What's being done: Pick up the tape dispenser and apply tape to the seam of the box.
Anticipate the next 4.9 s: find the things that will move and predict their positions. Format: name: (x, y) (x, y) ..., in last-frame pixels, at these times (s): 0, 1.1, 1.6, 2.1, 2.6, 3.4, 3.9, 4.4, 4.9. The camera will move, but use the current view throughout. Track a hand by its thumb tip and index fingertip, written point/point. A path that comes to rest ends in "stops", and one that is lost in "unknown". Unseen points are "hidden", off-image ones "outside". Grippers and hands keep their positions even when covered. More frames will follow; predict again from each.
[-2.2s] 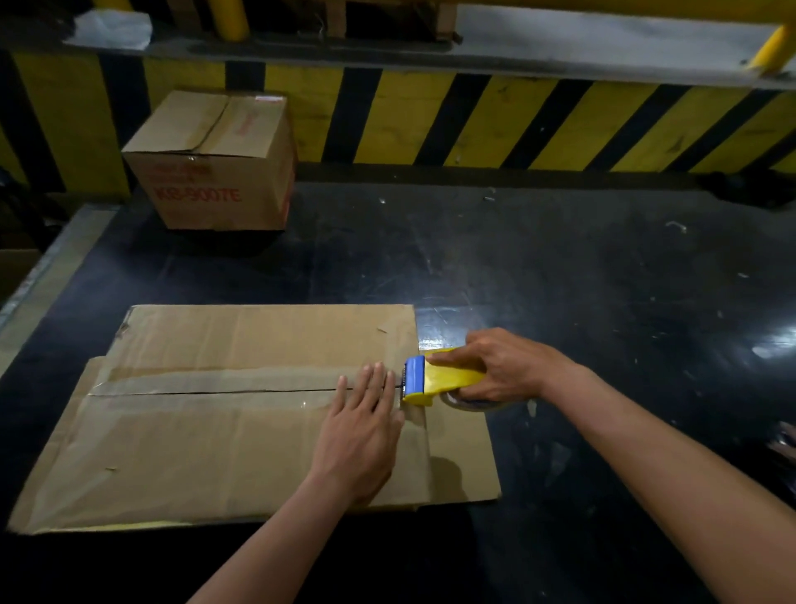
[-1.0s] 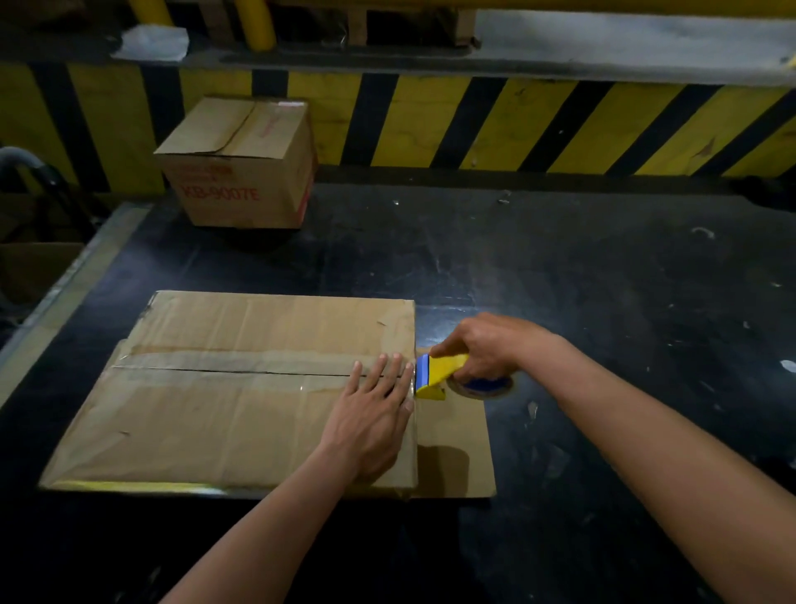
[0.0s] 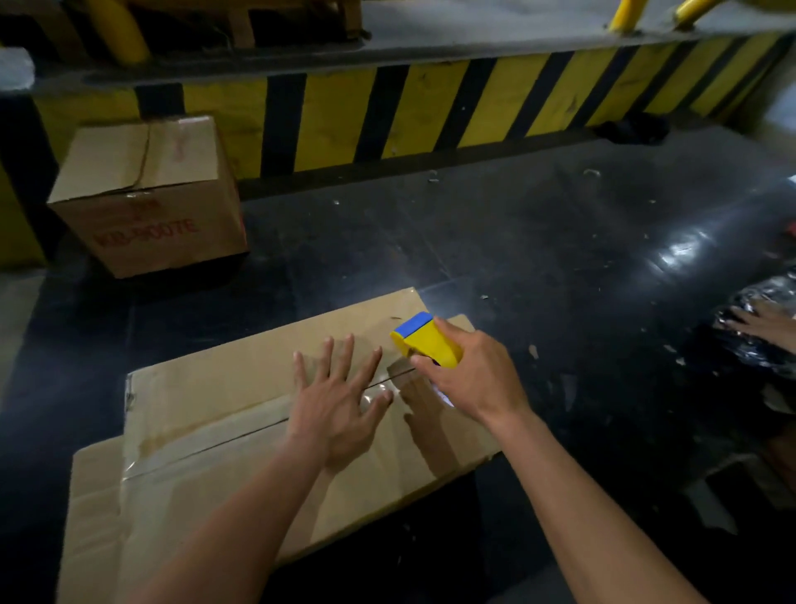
yellow and blue tape dispenser: (430, 346) (454, 322) (438, 335) (434, 345) (439, 326) stops
large cardboard box with yellow stripe: (286, 442) (316, 431) stops
left hand: (388, 386)/(378, 342) (417, 289)/(427, 298) (394, 314)/(411, 318) (386, 330)/(399, 327) (370, 278)/(372, 281) (400, 291)/(397, 288) stops
right hand: (414, 354)/(439, 314) (453, 335)/(464, 286) (443, 352)/(449, 297) (435, 365)/(441, 303) (424, 339)/(440, 296) (428, 339)/(443, 304) (427, 335)/(440, 302) stops

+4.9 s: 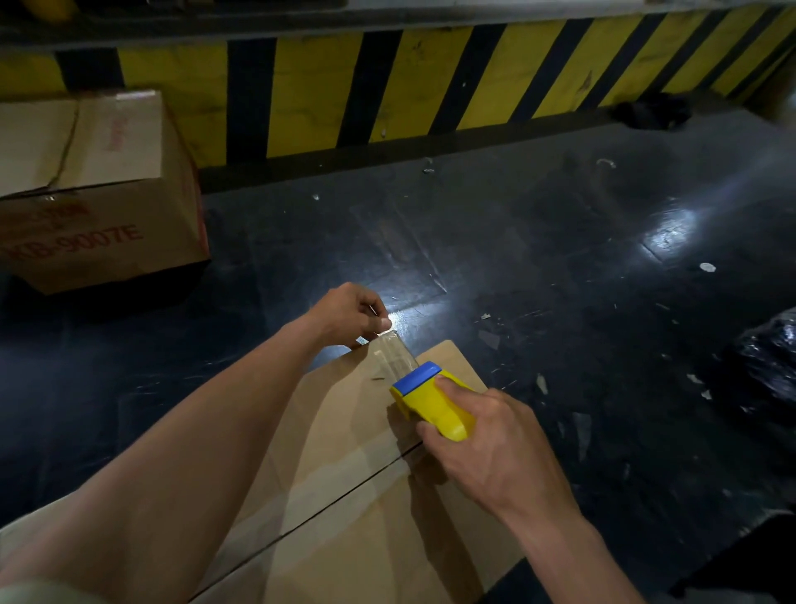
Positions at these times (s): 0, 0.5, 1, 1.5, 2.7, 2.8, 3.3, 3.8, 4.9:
yellow and blue tape dispenser: (434, 402) (430, 401) (430, 405) (429, 402) (479, 474) (474, 477) (481, 488) (509, 533) (535, 587)
left hand: (387, 324)/(383, 325) (387, 326)/(381, 325) (382, 324)/(388, 323) (385, 336)/(384, 331) (411, 375)/(409, 337) (410, 376)/(408, 337) (433, 411)/(419, 354) (440, 412)/(419, 353) (490, 477)/(446, 397)
right hand: (421, 417)/(435, 363) (416, 414)/(432, 364) (413, 416)/(431, 366) (415, 414)/(435, 358) (473, 491)/(481, 432) (468, 491)/(478, 443) (479, 503)/(482, 442) (503, 548)/(508, 481) outside/(533, 531)

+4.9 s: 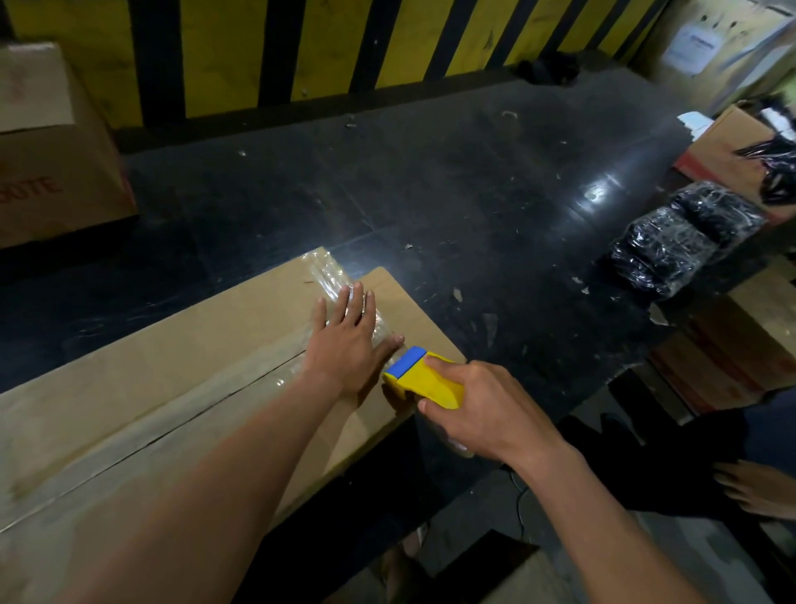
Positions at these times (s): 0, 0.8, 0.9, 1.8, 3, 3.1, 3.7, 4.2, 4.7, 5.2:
yellow and blue tape dispenser: (425, 381) (441, 417) (455, 425) (447, 430) (447, 425) (457, 411) (182, 434) (49, 437) (0, 437) outside
large cardboard box with yellow stripe: (187, 430) (187, 430) (187, 430) (187, 430) (187, 430) (187, 430) (252, 405) (247, 414) (232, 427) (232, 427)
left hand: (400, 334)/(367, 291) (413, 353)/(379, 302) (415, 352)/(380, 301) (428, 372)/(385, 309) (429, 358)/(382, 302) (417, 344)/(377, 297) (108, 440)/(95, 403) (39, 452)/outside outside/(0, 401) outside/(5, 387)
right hand: (423, 397)/(425, 350) (441, 438)/(447, 375) (454, 447)/(460, 384) (446, 447)/(449, 403) (451, 432)/(449, 424) (463, 423)/(459, 411) (149, 448)/(177, 377) (15, 455)/(59, 384) outside/(5, 388) outside

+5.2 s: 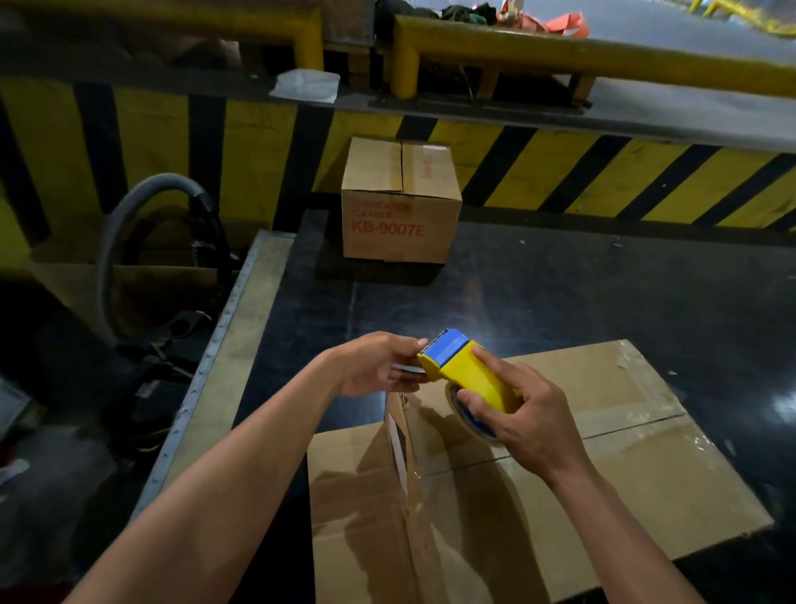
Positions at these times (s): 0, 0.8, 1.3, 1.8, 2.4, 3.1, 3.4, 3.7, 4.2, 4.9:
yellow and blue tape dispenser: (470, 375) (452, 408) (440, 423) (441, 421) (437, 423) (435, 424) (435, 424) (435, 428) (442, 458) (454, 490)
left hand: (425, 347)/(434, 359) (417, 353)/(416, 358) (410, 362)/(409, 365) (414, 362)/(413, 367) (411, 366)/(409, 370) (407, 375)/(403, 372) (419, 374)/(419, 374) (419, 384)/(416, 378) (422, 394)/(429, 375) (450, 399)/(447, 353)
right hand: (463, 392)/(479, 342) (438, 416)/(464, 373) (423, 426)/(449, 386) (427, 421)/(454, 382) (424, 421)/(450, 384) (418, 421)/(446, 384) (418, 422)/(444, 388) (425, 430)/(449, 396) (433, 453)/(459, 415) (445, 493)/(464, 449)

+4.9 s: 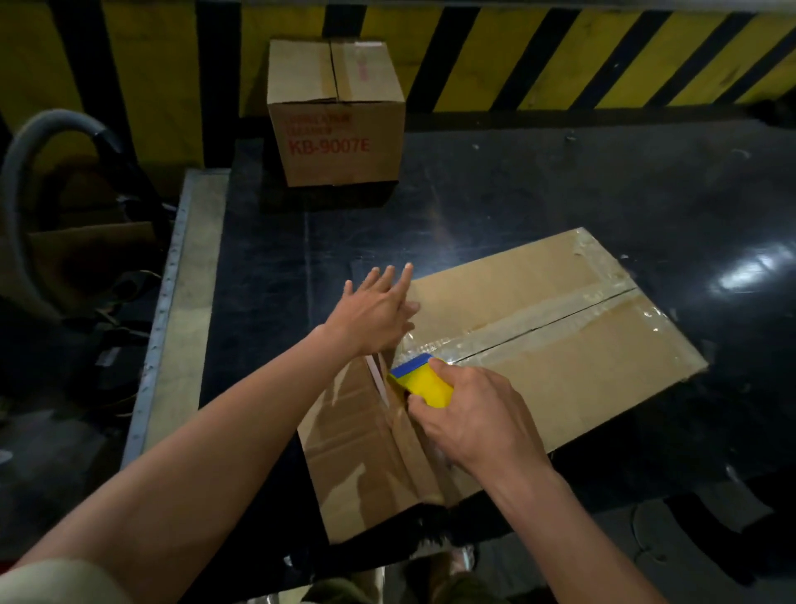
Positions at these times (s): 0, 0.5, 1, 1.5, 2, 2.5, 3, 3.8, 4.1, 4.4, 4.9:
yellow and blue tape dispenser: (423, 382) (450, 421) (449, 431) (461, 464) (495, 488) (492, 519) (493, 551) (525, 601) (529, 599) (518, 580) (502, 557)
left hand: (413, 306)/(406, 264) (419, 312)/(410, 274) (421, 357)/(414, 312) (436, 373)/(421, 337) (435, 367)/(421, 326) (444, 382)/(421, 323) (428, 365)/(423, 322) (488, 416)/(445, 336) (492, 426)/(452, 340) (494, 449)/(454, 338) (479, 443)/(451, 327)
right hand: (413, 385)/(429, 346) (437, 429)/(456, 371) (438, 432)/(457, 375) (446, 458)/(468, 399) (474, 479)/(487, 412) (470, 519)/(484, 439) (472, 546)/(485, 472) (493, 596)/(516, 506) (498, 599)/(522, 505) (489, 582)/(504, 499) (480, 534)/(486, 506)

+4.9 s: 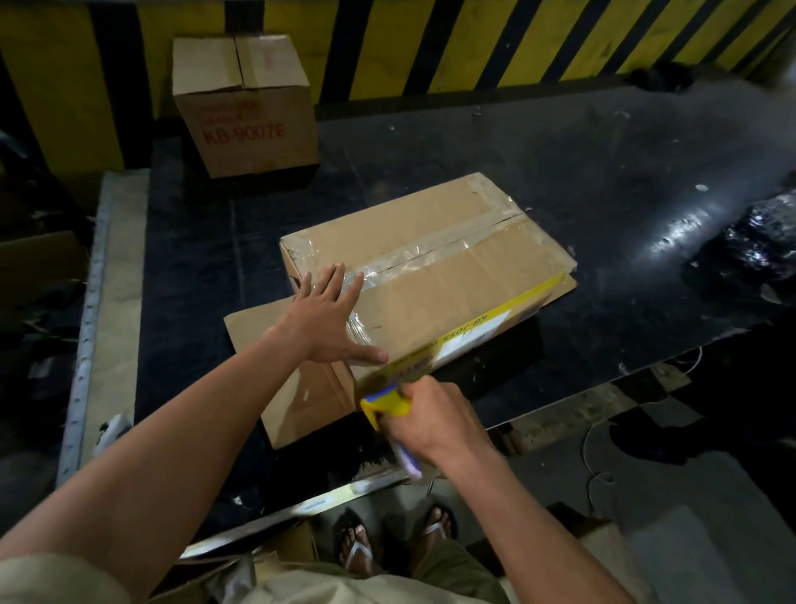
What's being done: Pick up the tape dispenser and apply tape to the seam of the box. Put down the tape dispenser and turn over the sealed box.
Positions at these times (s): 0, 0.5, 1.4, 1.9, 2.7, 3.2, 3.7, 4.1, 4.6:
yellow and blue tape dispenser: (391, 415) (489, 349) (642, 288) (625, 298) (629, 277) (635, 288) (635, 288) hidden hidden
large cardboard box with yellow stripe: (417, 284) (417, 284) (449, 280) (463, 264) (463, 264) (444, 263) (432, 256) (420, 182) (424, 161)
left hand: (388, 355)/(360, 268) (384, 360)/(358, 278) (555, 264)/(527, 234) (538, 256)/(507, 234) (534, 256)/(507, 230) (386, 271)/(353, 251) (349, 275)/(298, 272) (314, 219)/(222, 198) (241, 137)/(223, 188)
right hand: (383, 414)/(393, 399) (474, 356)/(489, 315) (626, 287)/(636, 289) (614, 294)/(631, 288) (596, 302)/(631, 260) (504, 248)/(513, 223) (487, 241)/(503, 218) (496, 152)/(515, 149) (515, 108)/(501, 126)

